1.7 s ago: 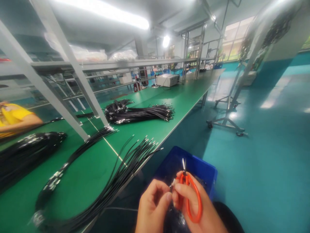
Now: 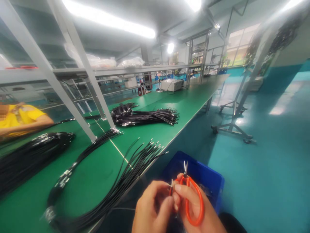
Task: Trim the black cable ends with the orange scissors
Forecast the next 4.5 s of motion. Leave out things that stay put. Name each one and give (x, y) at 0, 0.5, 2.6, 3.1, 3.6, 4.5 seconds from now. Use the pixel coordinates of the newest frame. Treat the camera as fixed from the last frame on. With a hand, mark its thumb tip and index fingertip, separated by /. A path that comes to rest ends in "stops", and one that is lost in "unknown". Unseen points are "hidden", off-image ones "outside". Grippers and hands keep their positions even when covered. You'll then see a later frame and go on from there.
orange scissors: (191, 195) (189, 193) hidden (180, 202) (186, 199) (198, 194)
black cable: (171, 190) (170, 190) (165, 181) (169, 183) (174, 186) (177, 191)
left hand: (190, 194)/(192, 191) (193, 194)/(189, 203) (184, 185)/(187, 187) (187, 186)/(190, 191) (190, 188)/(194, 194) (192, 192)/(196, 201)
right hand: (198, 184)/(199, 181) (194, 179)/(199, 176) unknown

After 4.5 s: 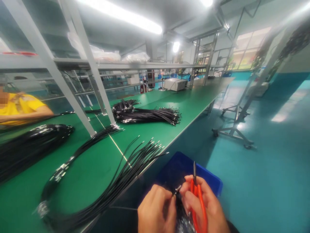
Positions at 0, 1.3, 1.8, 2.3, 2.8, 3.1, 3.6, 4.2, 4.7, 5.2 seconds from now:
orange scissors: (197, 197) (196, 193) (191, 198) (188, 202) (190, 201) (188, 201) (189, 198) (185, 192) (196, 198) (193, 199)
black cable: hidden (177, 184) (174, 194) (168, 196) (169, 191) (168, 189) (167, 192) (168, 195) (168, 191) (173, 200)
left hand: (191, 195)/(194, 205) (196, 191)/(195, 196) (199, 199)/(193, 205) (189, 189)/(187, 199) (193, 189)/(189, 195) (191, 187)/(188, 190) (181, 187)/(188, 187) (191, 196)/(188, 204) (190, 196)/(186, 204) (192, 203)/(193, 212)
right hand: (207, 188)/(208, 181) (204, 184)/(209, 175) (200, 189)/(200, 182) (193, 191)/(197, 186) (195, 188)/(199, 184) (196, 188)/(198, 183) (195, 185)/(196, 178) (191, 180)/(197, 174) (198, 184)/(205, 181) (202, 191)/(203, 189)

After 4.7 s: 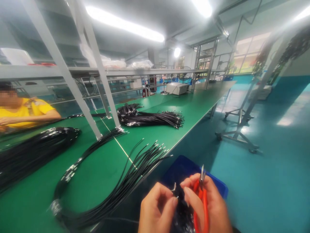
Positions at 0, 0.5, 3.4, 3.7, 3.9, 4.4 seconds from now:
black cable: (174, 192) (180, 201) (170, 186) (172, 184) (173, 185) (177, 190)
left hand: (196, 197)/(192, 205) (198, 205)/(199, 213) (188, 189)/(190, 194) (189, 188)/(192, 193) (189, 187)/(193, 192) (190, 191)/(195, 197)
right hand: (204, 185)/(210, 183) (208, 192)/(209, 190) unknown

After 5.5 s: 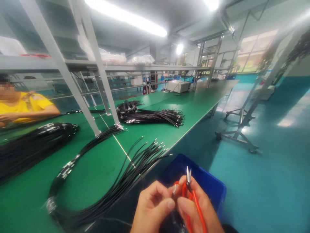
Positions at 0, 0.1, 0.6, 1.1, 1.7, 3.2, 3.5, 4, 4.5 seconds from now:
orange scissors: (191, 199) (191, 199) (187, 200) (194, 205) (191, 211) (216, 192) (208, 192) (207, 193) (201, 194)
black cable: (173, 195) (173, 196) (175, 193) (168, 191) (166, 195) hidden hidden hidden hidden
black cable: hidden hidden hidden hidden hidden hidden (144, 170) (183, 188) (181, 191)
left hand: (196, 201)/(189, 204) (195, 200)/(188, 203) (196, 199)/(191, 204) (190, 195)/(184, 200) (187, 197)/(182, 201) (146, 191)/(150, 193) (164, 176)/(167, 172) (204, 193)/(198, 201) (204, 198)/(199, 204)
right hand: (203, 199)/(202, 187) (199, 194)/(203, 184) (196, 189)/(202, 185) (196, 210)/(201, 199) (206, 221)/(198, 219) (224, 188)/(217, 177) (212, 178)/(214, 176) (212, 182)/(217, 176) (208, 184)/(210, 180)

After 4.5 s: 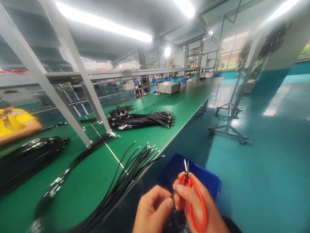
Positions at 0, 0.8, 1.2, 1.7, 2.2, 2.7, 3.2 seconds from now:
orange scissors: (191, 194) (187, 200) (184, 198) (182, 197) (182, 195) (181, 203) (180, 206)
black cable: (172, 195) (168, 194) (166, 193) (164, 194) (164, 197) (165, 195) (166, 192)
left hand: (195, 198)/(192, 205) (191, 191)/(187, 196) (182, 190)/(186, 186) (187, 196)/(186, 198) (186, 199)/(184, 204) (187, 198)/(185, 203) (186, 187)/(185, 192)
right hand: (197, 183)/(200, 179) (192, 189)/(194, 185) (192, 186)/(193, 182) (189, 184)/(192, 181) (186, 183)/(193, 178) (188, 188)/(191, 184) (190, 191)/(192, 187)

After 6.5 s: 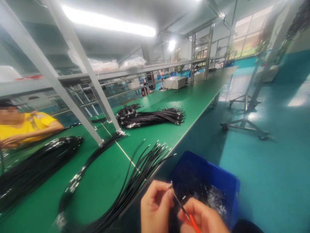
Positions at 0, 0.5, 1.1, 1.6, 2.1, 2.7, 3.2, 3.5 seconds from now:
orange scissors: hidden hidden (195, 196) (198, 203) (200, 212) (199, 217) (193, 198) (193, 197)
black cable: (171, 187) (175, 188) (182, 191) (179, 188) (175, 191) (176, 191) (179, 196) (178, 194)
left hand: (193, 190)/(192, 193) (196, 192)/(197, 196) (199, 193)/(205, 201) (195, 191)/(200, 198) (197, 193)/(195, 197) (199, 194)/(196, 198) (205, 197)/(198, 206) (200, 197)/(195, 203)

